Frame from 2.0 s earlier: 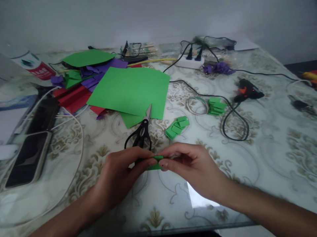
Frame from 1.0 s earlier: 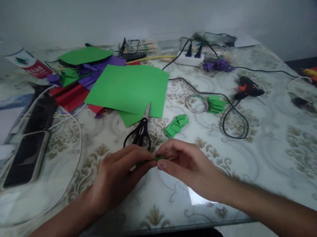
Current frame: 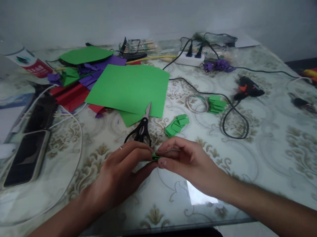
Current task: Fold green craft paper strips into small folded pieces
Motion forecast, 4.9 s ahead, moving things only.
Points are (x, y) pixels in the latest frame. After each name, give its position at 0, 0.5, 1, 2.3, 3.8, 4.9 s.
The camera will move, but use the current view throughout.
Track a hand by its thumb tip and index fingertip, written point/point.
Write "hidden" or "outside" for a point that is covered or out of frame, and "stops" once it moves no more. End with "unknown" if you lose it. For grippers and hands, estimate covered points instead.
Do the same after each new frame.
right hand: (157, 164)/(161, 152) (156, 164)/(158, 157) (157, 161)/(158, 158) (158, 162)/(154, 158) (160, 157)/(158, 153) (159, 159)/(157, 154)

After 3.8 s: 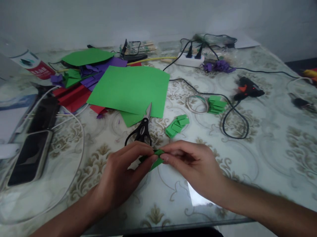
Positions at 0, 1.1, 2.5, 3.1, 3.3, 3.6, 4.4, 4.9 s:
green paper strip: (157, 158) (157, 159) (159, 163) (157, 165) (156, 163) (155, 163) (155, 161) (154, 165)
left hand: (155, 157)/(156, 158) (155, 159)/(157, 162) (156, 162)/(157, 165) (155, 158)/(157, 156) (152, 155)/(154, 156) (151, 154)/(154, 155) (149, 153)/(153, 155) (152, 154)/(154, 156)
right hand: (161, 157)/(159, 153) (160, 158)/(158, 154) (161, 156)/(159, 157) (162, 155)/(161, 157) (160, 155)/(159, 155) (159, 156)/(157, 156) (160, 157)/(158, 159) (158, 159)/(158, 161)

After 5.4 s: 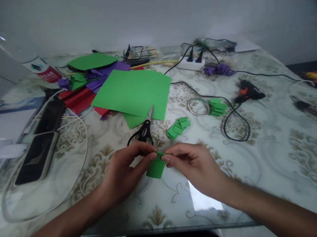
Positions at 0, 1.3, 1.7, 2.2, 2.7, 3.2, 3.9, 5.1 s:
green paper strip: (157, 165) (164, 155) (162, 152) (161, 153) (159, 154) (166, 152) (160, 145) (160, 154)
left hand: (154, 154)/(156, 153) (155, 153)/(156, 156) (152, 150)/(150, 153) (152, 151)/(152, 154) (151, 150)/(151, 155) (157, 158)/(156, 163) (153, 154)/(150, 148) (151, 158)/(159, 163)
right hand: (162, 157)/(161, 160) (162, 154)/(162, 151) (164, 148)/(164, 147) (166, 146)/(165, 151) (163, 149)/(163, 153) (164, 146)/(167, 138) (162, 153)/(172, 147) (166, 155)/(165, 155)

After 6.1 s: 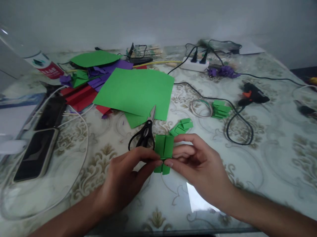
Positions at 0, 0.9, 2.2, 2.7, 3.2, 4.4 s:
right hand: (166, 160)/(174, 143) (167, 158)/(177, 153) (166, 161)/(171, 154) (164, 160)/(170, 166) stops

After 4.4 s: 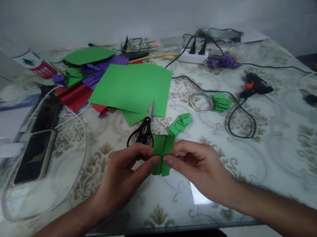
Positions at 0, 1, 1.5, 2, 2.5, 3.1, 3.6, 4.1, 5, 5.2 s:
green paper strip: (162, 155) (164, 155) (166, 157) (162, 156) (160, 156) (160, 153) (160, 155) (157, 151) (161, 156) (164, 159)
left hand: (157, 158)/(158, 159) (159, 160)/(158, 162) (159, 158)/(160, 159) (157, 157)/(157, 161) (155, 158)/(155, 161) (153, 156)/(153, 157) (155, 161)/(158, 155) (154, 159)/(147, 143) (157, 158)/(159, 153) (157, 159)/(158, 149)
right hand: (163, 161)/(170, 165) (164, 154)/(175, 164) (161, 158)/(181, 167) (160, 160)/(170, 163) (164, 156)/(166, 159) (166, 154)/(167, 155) (166, 158)/(163, 151) (165, 163)/(168, 164) (165, 155)/(161, 148) (165, 157)/(158, 154)

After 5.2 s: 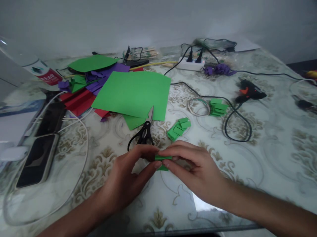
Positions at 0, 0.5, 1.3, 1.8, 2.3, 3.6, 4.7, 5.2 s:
green paper strip: (163, 161) (161, 163) (161, 164) (161, 166) (162, 167) (162, 163) (162, 169) (164, 167)
left hand: (157, 161)/(158, 153) (157, 161)/(157, 155) (155, 160)/(157, 159) (156, 161)/(158, 161) (156, 161)/(158, 161) (155, 159)/(158, 158) (156, 162)/(158, 163) (153, 164)/(159, 162)
right hand: (164, 160)/(157, 156) (163, 158)/(162, 154) (162, 160)/(160, 156) (163, 161)/(161, 161) (163, 161)/(160, 161) (165, 157)/(164, 157) (164, 162)/(163, 161) (165, 161)/(165, 162)

